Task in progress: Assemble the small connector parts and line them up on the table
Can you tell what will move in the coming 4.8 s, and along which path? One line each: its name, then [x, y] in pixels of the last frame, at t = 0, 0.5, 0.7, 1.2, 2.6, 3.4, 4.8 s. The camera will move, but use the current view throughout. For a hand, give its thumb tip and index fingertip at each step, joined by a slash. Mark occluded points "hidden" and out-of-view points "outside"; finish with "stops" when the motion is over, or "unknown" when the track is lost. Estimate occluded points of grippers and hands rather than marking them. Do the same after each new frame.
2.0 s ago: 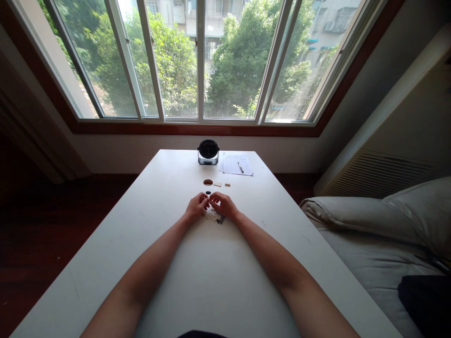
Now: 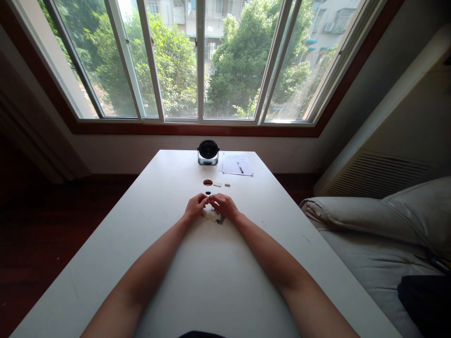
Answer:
small brass connector: [209, 197] [209, 198] [209, 198] [209, 198] [209, 197] [209, 197] [227, 190]
right hand: [210, 202]/[209, 202] [211, 201]/[210, 202] [211, 201]/[211, 202] [211, 202]/[211, 201] [211, 203]/[210, 202] [212, 203]/[209, 202] [227, 194]/[226, 192]

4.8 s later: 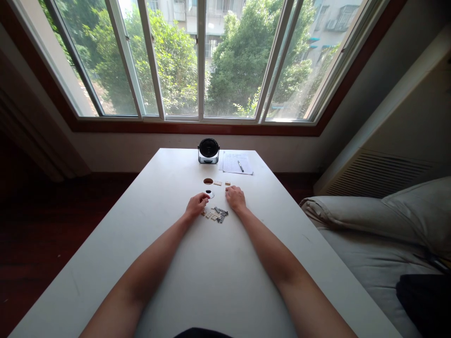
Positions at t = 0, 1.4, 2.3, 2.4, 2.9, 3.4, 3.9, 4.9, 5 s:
small brass connector: [204, 214] [204, 214] [204, 214] [204, 214] [204, 214] [205, 213] [207, 208] [209, 198] [209, 198]
left hand: [207, 200]/[210, 199] [208, 201]/[211, 201] [208, 201]/[210, 200] [207, 200]/[210, 200] [203, 211]/[203, 212] [203, 216]/[204, 214] [208, 209]/[206, 211] [209, 199]/[209, 200] [209, 198]/[208, 200]
right hand: [227, 192]/[226, 191] [227, 193]/[229, 187] [227, 193]/[229, 186] [227, 193]/[229, 186] [227, 193]/[229, 187] [227, 193]/[228, 187] [225, 193]/[224, 192] [211, 202]/[211, 202] [212, 202]/[211, 202]

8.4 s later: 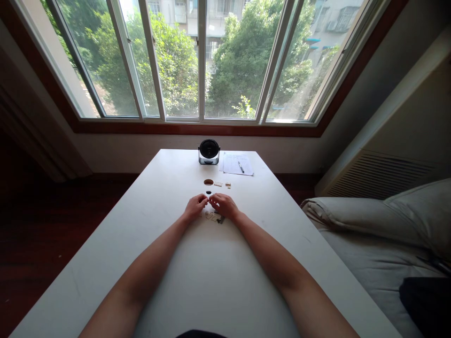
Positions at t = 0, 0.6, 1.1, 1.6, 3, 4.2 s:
small brass connector: [209, 198] [209, 198] [209, 199] [210, 198] [211, 199] [226, 189]
right hand: [212, 202]/[212, 202] [211, 202]/[211, 200] [212, 201]/[211, 202] [212, 202]/[211, 202] [213, 201]/[213, 200] [225, 191]/[225, 190]

